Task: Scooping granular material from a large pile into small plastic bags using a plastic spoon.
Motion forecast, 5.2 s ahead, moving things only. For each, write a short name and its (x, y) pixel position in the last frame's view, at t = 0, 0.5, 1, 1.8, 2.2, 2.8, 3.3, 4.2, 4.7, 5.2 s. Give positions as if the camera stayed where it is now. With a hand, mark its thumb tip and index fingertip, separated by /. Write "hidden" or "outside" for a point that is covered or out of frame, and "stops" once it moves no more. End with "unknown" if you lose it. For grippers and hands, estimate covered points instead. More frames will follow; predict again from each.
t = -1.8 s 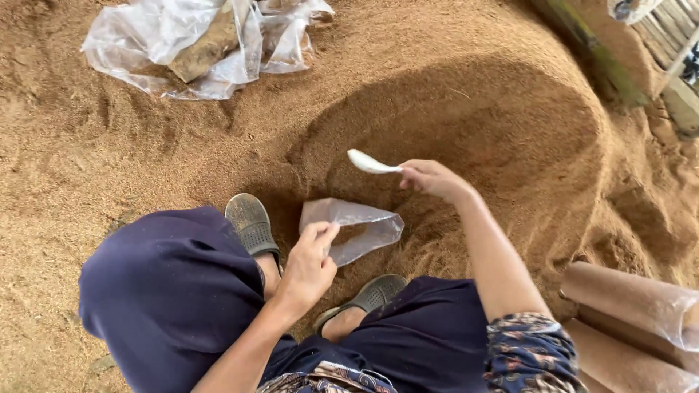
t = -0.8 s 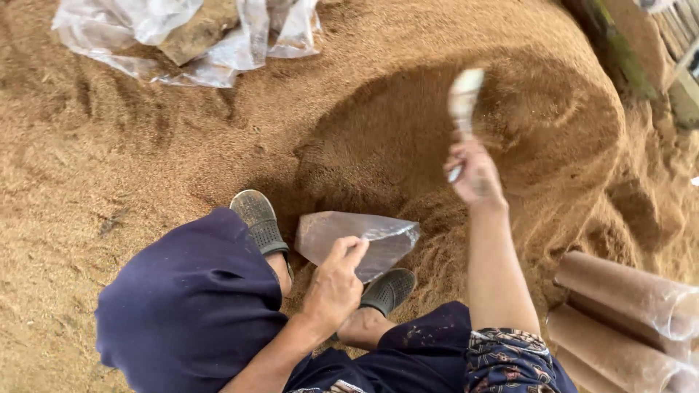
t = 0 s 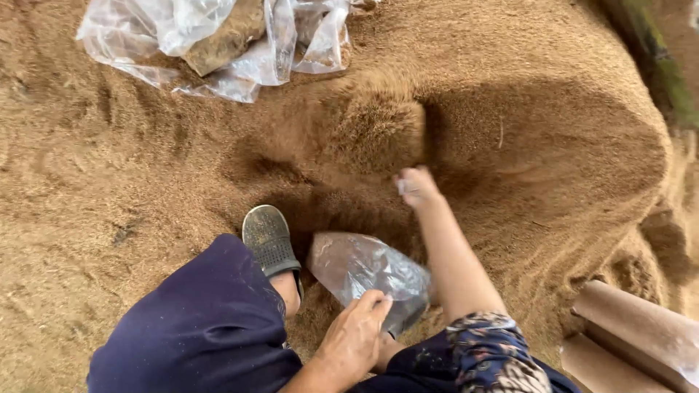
white plastic spoon: (403, 186) (345, 172) (430, 187) (448, 244) (472, 215) (442, 266) (447, 223) (424, 225) (442, 218) (404, 251)
small clear plastic bag: (367, 273) (382, 272) (386, 270) (424, 302) (438, 338) (419, 306) (420, 292) (421, 312) (419, 311) (416, 301)
left hand: (373, 334)/(388, 302) (385, 329)/(406, 300) (369, 317)/(393, 286) (364, 288)/(376, 253) (373, 286)/(393, 249) (369, 254)/(378, 217) (367, 250)/(382, 218) (357, 250)/(371, 226) (371, 252)/(363, 226) (307, 222)/(307, 210)
right hand: (402, 177)/(402, 173) (374, 192)/(371, 190) (425, 182)/(432, 177) (459, 254)/(456, 245) (491, 236)/(489, 225) (474, 286)/(466, 271) (448, 261)/(453, 254) (422, 268)/(426, 266) (438, 253)/(446, 241) (421, 259)/(419, 258)

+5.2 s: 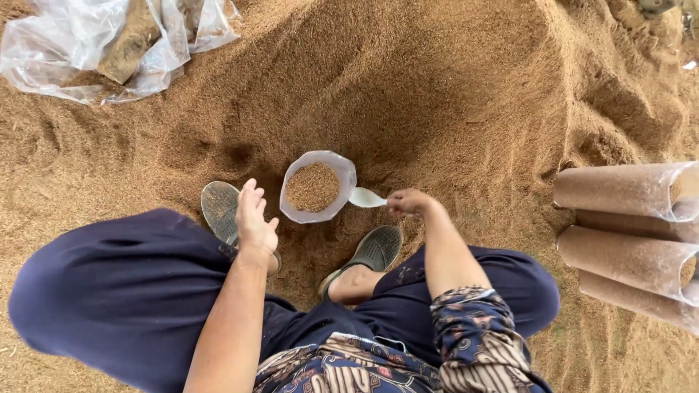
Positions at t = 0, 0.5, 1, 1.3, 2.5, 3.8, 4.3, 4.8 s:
white plastic spoon: (370, 199) (397, 145) (407, 148) (363, 182) (439, 181) (392, 138) (417, 142) (424, 114)
small clear plastic bag: (317, 187) (317, 187) (317, 187) (317, 187) (331, 180) (320, 137) (332, 147) (323, 165)
left hand: (245, 182)/(250, 179) (255, 183)/(261, 186) (293, 197)/(301, 205) (311, 204)/(314, 209) (280, 215)/(288, 215) (284, 191)/(292, 200) (286, 205)/(291, 205) (285, 203)/(296, 204)
right hand: (386, 200)/(387, 201) (400, 150)/(400, 144) (420, 163)/(419, 153) (390, 181)/(384, 182) (444, 188)/(442, 182) (418, 153)/(411, 147) (425, 150)/(422, 144) (441, 129)/(440, 117)

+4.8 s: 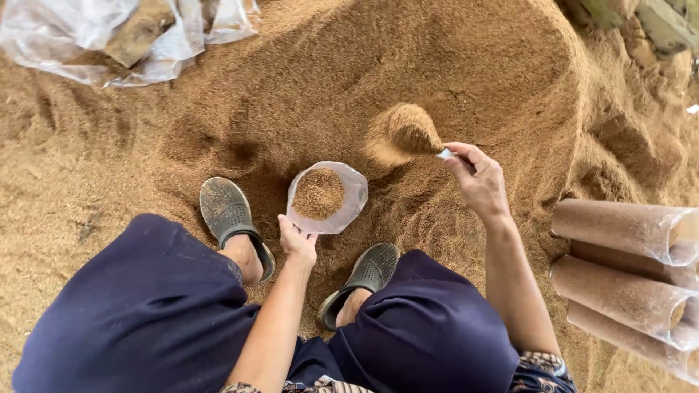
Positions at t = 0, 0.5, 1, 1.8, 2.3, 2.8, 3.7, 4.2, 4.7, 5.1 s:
white plastic spoon: (429, 144) (337, 184) (386, 208) (451, 159) (435, 142) (333, 185) (428, 119) (377, 159) (392, 175) (435, 199)
small clear plastic bag: (325, 198) (316, 203) (340, 178) (340, 179) (325, 188) (318, 191) (318, 189) (323, 190) (317, 199) (307, 202)
left hand: (277, 212)/(288, 212) (273, 216)/(283, 212) (296, 187)/(302, 191) (295, 193)/(310, 191) (277, 205)/(286, 204) (279, 202)/(288, 204) (297, 200)/(291, 199) (278, 206)/(287, 208) (296, 214)/(297, 216) (298, 218)/(300, 220)
right hand: (446, 161)/(445, 149) (380, 179)/(371, 191) (406, 215)/(402, 220) (454, 164)/(454, 160) (441, 156)/(447, 143) (375, 175)/(365, 180) (434, 129)/(437, 119) (408, 160)/(399, 150) (420, 184)/(410, 179) (458, 207)/(452, 202)

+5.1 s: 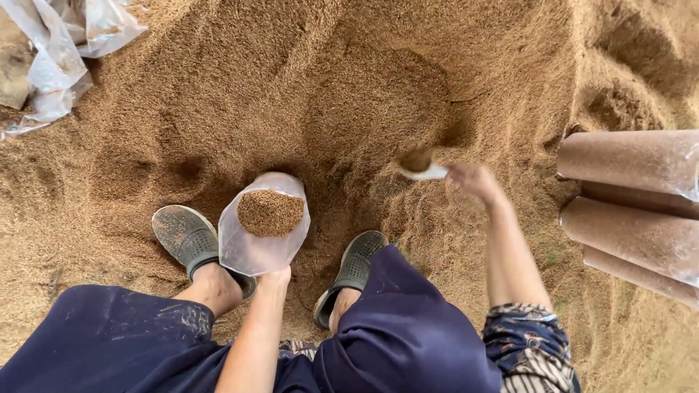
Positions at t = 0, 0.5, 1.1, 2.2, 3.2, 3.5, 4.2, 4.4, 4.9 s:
white plastic spoon: (424, 171) (468, 79) (293, 228) (426, 73) (341, 165) (390, 163) (415, 108) (337, 175) (331, 153)
small clear plastic bag: (264, 224) (267, 215) (286, 201) (281, 213) (282, 209) (276, 220) (293, 197) (292, 199) (285, 210)
left hand: (277, 219)/(282, 217) (270, 219)/(277, 216) (250, 222)/(261, 218) (264, 219)/(275, 217) (260, 225)/(268, 220) (267, 225)/(275, 223) (263, 223)/(273, 218) (258, 225)/(270, 221) (252, 229)/(263, 221)
right hand: (451, 178)/(445, 171) (482, 96)/(487, 83) (342, 199)/(329, 201) (437, 86)/(437, 72) (374, 173)/(365, 164) (415, 172)/(411, 161) (434, 124)/(436, 108) (374, 173)/(362, 162) (362, 164)/(354, 156)

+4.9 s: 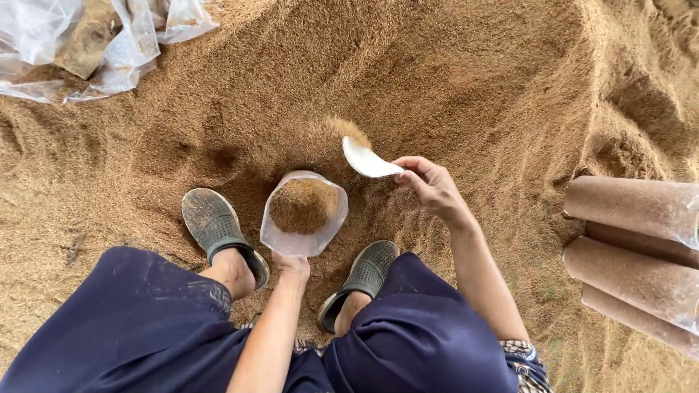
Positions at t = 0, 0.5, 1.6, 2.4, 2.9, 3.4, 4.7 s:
white plastic spoon: (369, 162) (418, 125) (370, 173) (502, 109) (333, 222) (372, 177) (319, 254)
small clear plastic bag: (304, 213) (296, 223) (291, 214) (284, 212) (303, 209) (300, 222) (296, 245)
left hand: (270, 226)/(281, 221) (272, 225)/(276, 215) (290, 217)/(293, 215) (306, 222)/(293, 218) (305, 225)/(286, 222) (261, 229)/(266, 216) (231, 226)/(227, 197)
right hand: (398, 176)/(390, 168) (423, 134)/(421, 126) (406, 184)/(397, 175) (513, 125)/(517, 114) (374, 206)/(361, 201) (400, 187)/(393, 181) (371, 249)/(373, 253)

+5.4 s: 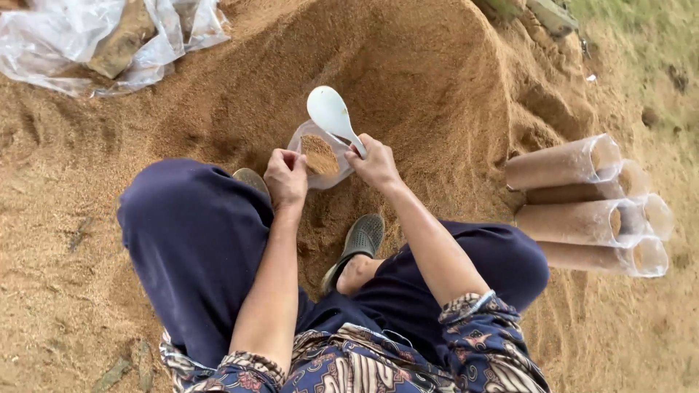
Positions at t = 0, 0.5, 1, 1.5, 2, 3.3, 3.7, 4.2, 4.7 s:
white plastic spoon: (333, 117) (395, 159) (437, 148) (403, 155) (394, 162) (410, 153) (386, 161) (414, 201) (373, 187)
small clear plastic bag: (320, 155) (365, 192) (385, 183) (381, 189) (376, 199) (389, 201) (384, 206) (379, 205) (371, 207)
left hand: (302, 156)/(296, 157) (337, 185)/(334, 184) (348, 182)/(343, 183) (355, 184)/(349, 185) (348, 195)/(345, 195) (360, 177)/(357, 177) (353, 201)/(355, 192) (360, 190)/(356, 181) (361, 180)/(361, 184)
right hand: (342, 154)/(348, 151) (394, 188)/(396, 193) (425, 179)/(423, 184) (409, 177)/(410, 180) (403, 194)/(406, 196) (420, 179)/(423, 178) (401, 184)/(404, 182) (443, 212)/(435, 202) (389, 197)/(382, 194)

